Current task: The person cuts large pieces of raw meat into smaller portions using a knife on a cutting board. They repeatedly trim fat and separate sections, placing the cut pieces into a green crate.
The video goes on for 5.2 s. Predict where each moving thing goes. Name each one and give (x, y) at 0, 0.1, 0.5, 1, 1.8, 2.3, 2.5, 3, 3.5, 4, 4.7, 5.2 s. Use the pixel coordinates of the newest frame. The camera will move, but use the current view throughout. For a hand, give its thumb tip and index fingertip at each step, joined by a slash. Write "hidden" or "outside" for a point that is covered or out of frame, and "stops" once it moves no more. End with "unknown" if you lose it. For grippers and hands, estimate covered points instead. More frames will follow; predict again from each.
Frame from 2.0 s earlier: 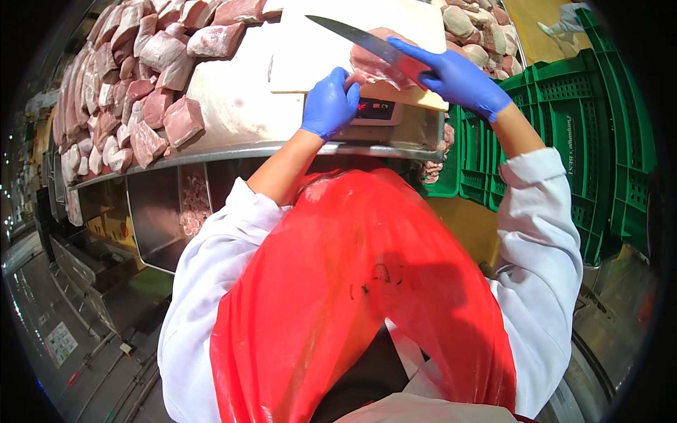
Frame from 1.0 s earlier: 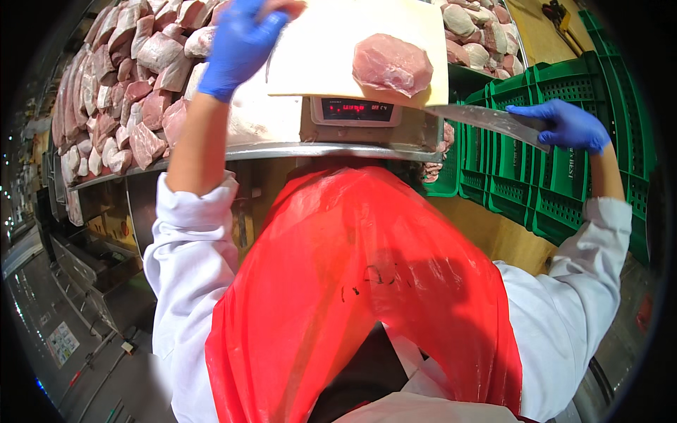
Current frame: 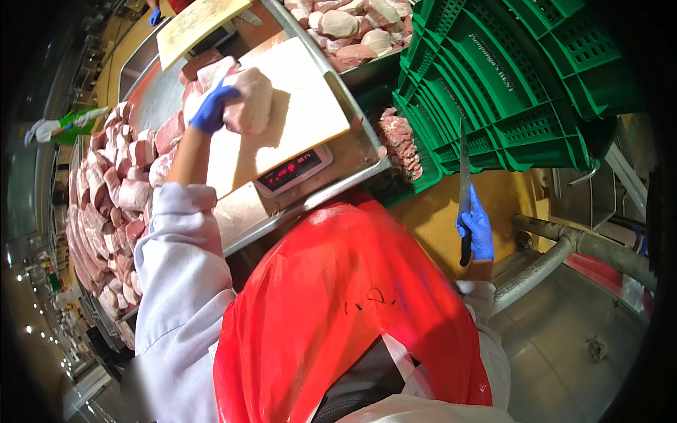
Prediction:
large black-handled knife: (464, 190) (464, 192) (463, 171) (436, 151) (378, 156) (418, 177) (425, 143) (289, 118) (276, 148) (223, 127) (256, 128) (262, 190)
rounded chunk of raw pork: (246, 102) (264, 105) hidden hidden hidden hidden hidden hidden hidden hidden hidden hidden
oblong fat-covered pork chunk: (162, 169) (162, 169) (162, 169) (162, 169) (177, 162) (173, 180) (220, 127) (251, 116) stops
left hand: (236, 93)/(249, 84) (235, 102)/(255, 91) outside (174, 132)/(161, 132) (188, 168)/(180, 146) (167, 169)/(172, 150) (236, 130)/(232, 86) (211, 147)/(169, 144) (192, 169)/(173, 168) (243, 149)/(239, 149) (229, 139)/(227, 129) (198, 125)/(199, 126)
right hand: (461, 214)/(469, 187) (460, 218)/(469, 192) (461, 203)/(469, 177) (437, 177)/(444, 149) (365, 196)/(388, 162) (405, 210)/(427, 177) (413, 170)/(431, 137) (313, 153)/(303, 112) (325, 161)/(284, 145) (265, 155)/(238, 129) (261, 163)/(266, 119) (271, 229)/(270, 191)

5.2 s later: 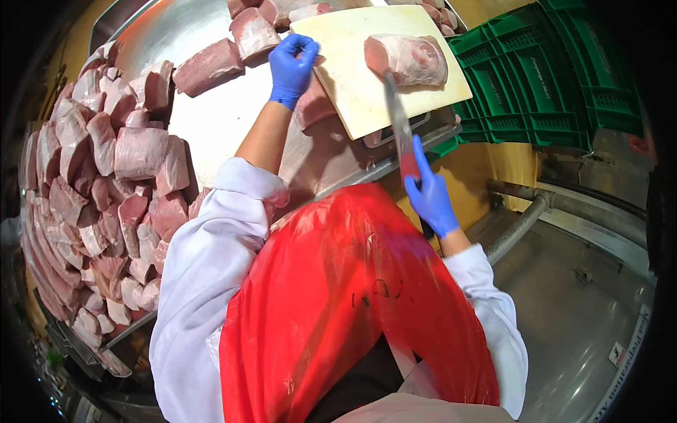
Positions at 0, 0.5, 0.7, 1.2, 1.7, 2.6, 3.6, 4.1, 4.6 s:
large black-handled knife: (402, 135) (432, 73) (423, 56) (380, 93) (386, 33) (385, 98) (386, 95) (464, 171) (500, 156)
thin pork end trimmings: hidden hidden hidden hidden hidden hidden (368, 58) (319, 13) hidden
left hand: (317, 45)/(315, 48) (380, 54)/(376, 49) (385, 50)/(380, 46) (357, 33)/(356, 33) (354, 36)/(353, 36) (319, 19)/(322, 21) (354, 44)/(350, 43) outside unknown
right hand: (411, 178)/(419, 137) (423, 105)/(445, 73) (412, 73)/(436, 47) (380, 133)/(398, 95) (372, 48)/(387, 32) (392, 128)/(400, 87) (397, 145)/(400, 104) (457, 207)/(474, 177) (490, 179)/(506, 162)

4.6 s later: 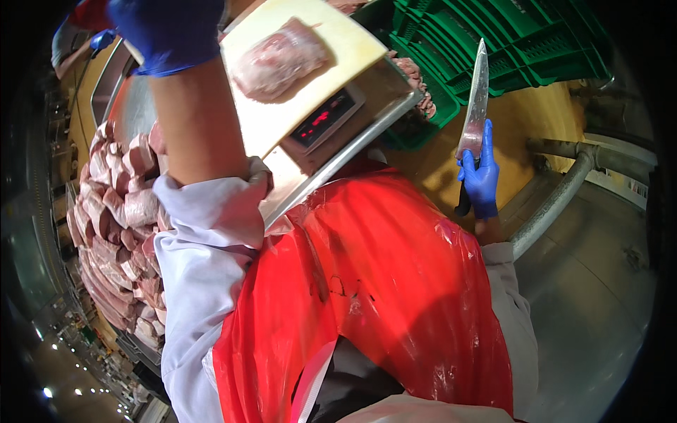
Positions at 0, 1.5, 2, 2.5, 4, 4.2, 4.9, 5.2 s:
large black-handled knife: (474, 118) (461, 76) (362, 15) (312, 26) (359, 7) (317, 27) (326, 21) (359, 15)
oblong fat-covered pork chunk: (279, 60) (279, 60) (279, 60) (281, 64) (264, 69) (268, 66) (276, 73) (261, 62)
right hand: (466, 153)/(486, 123) (462, 113)/(466, 94) (369, 34)/(367, 23) (307, 50)/(308, 41) (354, 31)/(354, 20) (311, 46)/(312, 38) (324, 35)/(325, 25) (352, 34)/(353, 22)

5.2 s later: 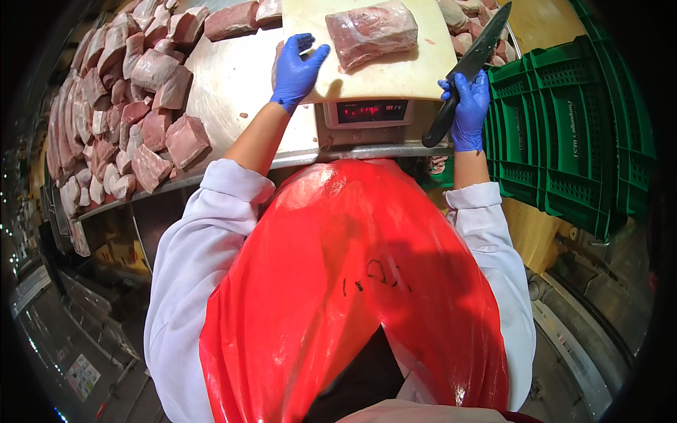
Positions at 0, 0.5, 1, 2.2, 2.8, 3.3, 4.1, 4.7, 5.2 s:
large black-handled knife: (471, 66) (444, 50) (365, 49) (438, 92) (370, 57) (433, 67) (417, 58) (356, 26) (394, 89)
small fatty pork trimmings: hidden hidden (352, 59) (286, 71) (266, 56) (262, 53) (254, 48) (277, 25) (302, 26)
left hand: (328, 47)/(312, 39) (349, 60)/(323, 53) (315, 80)/(300, 73) (284, 72)/(283, 67) (266, 36)/(265, 41) (350, 48)/(338, 53) (249, 27)/(253, 27) (279, 6)/(280, 8) (351, 34)/(343, 28)
right hand: (454, 73)/(461, 66) (434, 71)/(446, 44) (418, 67)/(381, 48) (476, 123)/(460, 91) (399, 99)/(383, 61) (440, 113)/(447, 72) (426, 109)/(435, 68) (361, 65)/(370, 24) (377, 130)/(410, 91)

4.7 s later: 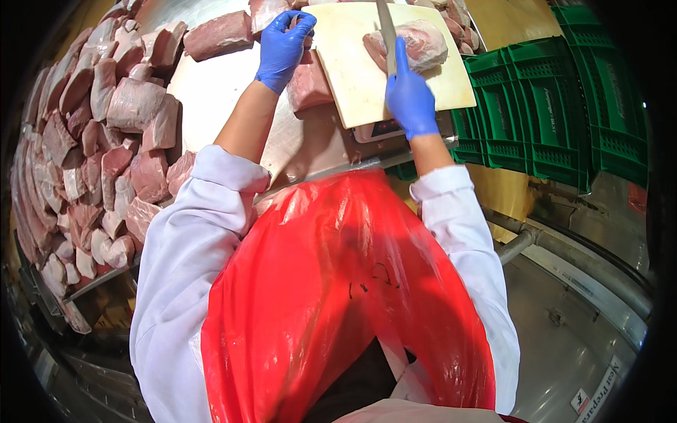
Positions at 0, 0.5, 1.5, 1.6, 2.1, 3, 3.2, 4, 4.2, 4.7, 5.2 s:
large black-handled knife: (388, 42) (442, 108) (374, 42) (374, 45) (436, 140) (507, 161) (499, 147) (414, 73) (450, 85) (387, 65) (456, 80)
small fatty pork trimmings: (307, 40) (329, 41) (366, 45) (366, 45) (348, 41) (502, 77) hidden hidden hidden hidden hidden
left hand: (312, 19)/(310, 21) (373, 47)/(358, 40) (361, 41)/(356, 35) (358, 40)/(353, 34) (343, 32)/(336, 30) (504, 53)/(508, 61) (482, 108)/(474, 88) (318, 102)/(290, 91) (385, 87)/(377, 66) (389, 89)/(390, 84) (365, 98)/(364, 93)
right hand: (396, 81)/(402, 42) (434, 146)/(455, 110) (375, 75)/(387, 44) (377, 87)/(390, 54) (466, 192)/(456, 155) (496, 177)/(513, 164) (488, 162)/(498, 150) (454, 88)/(436, 73) (486, 98)/(475, 81) (425, 83)/(408, 64) (489, 95)/(474, 81)

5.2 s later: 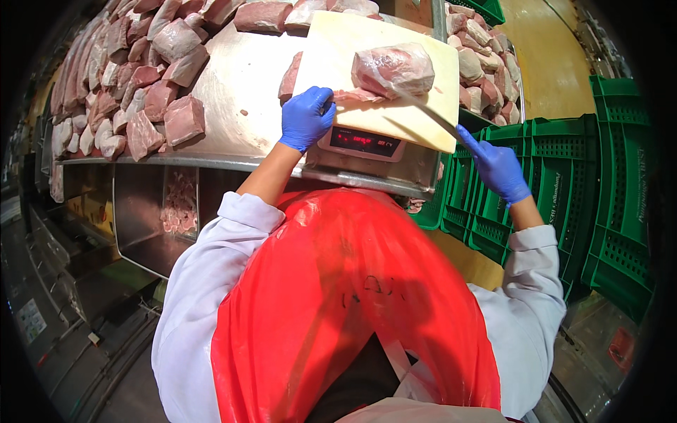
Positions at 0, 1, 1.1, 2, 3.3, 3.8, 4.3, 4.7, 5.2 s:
large black-handled knife: (439, 119) (419, 83) (408, 81) (367, 87) (385, 75) (373, 100) (441, 116) (382, 97) (413, 111)
thin strip of pork: (354, 97) (367, 105) (367, 105) (367, 105) (367, 105) (367, 105) (379, 116) (369, 104) (346, 96)
small pink pork slice: hidden (354, 73) (355, 72) (332, 84) (332, 84) (332, 84) (332, 84) (332, 84) hidden
thin pink pork slice: hidden hidden hidden hidden (372, 74) (364, 79) (336, 63) (336, 63) (343, 68)
left hand: (332, 103)/(331, 98) (360, 75)/(351, 78) (358, 75)/(350, 78) (324, 56)/(317, 53) (361, 67)/(361, 62) (355, 66)/(354, 63) (376, 113)/(375, 100) (369, 119)/(366, 112) (339, 79)/(337, 68)
right hand: (477, 152)/(456, 125) (413, 126)/(430, 93) (405, 121)/(419, 87) (365, 125)/(380, 88) (374, 105)/(402, 72) (380, 158)/(384, 114) (440, 167)/(449, 128) (430, 130)/(402, 104) (426, 159)/(425, 119)

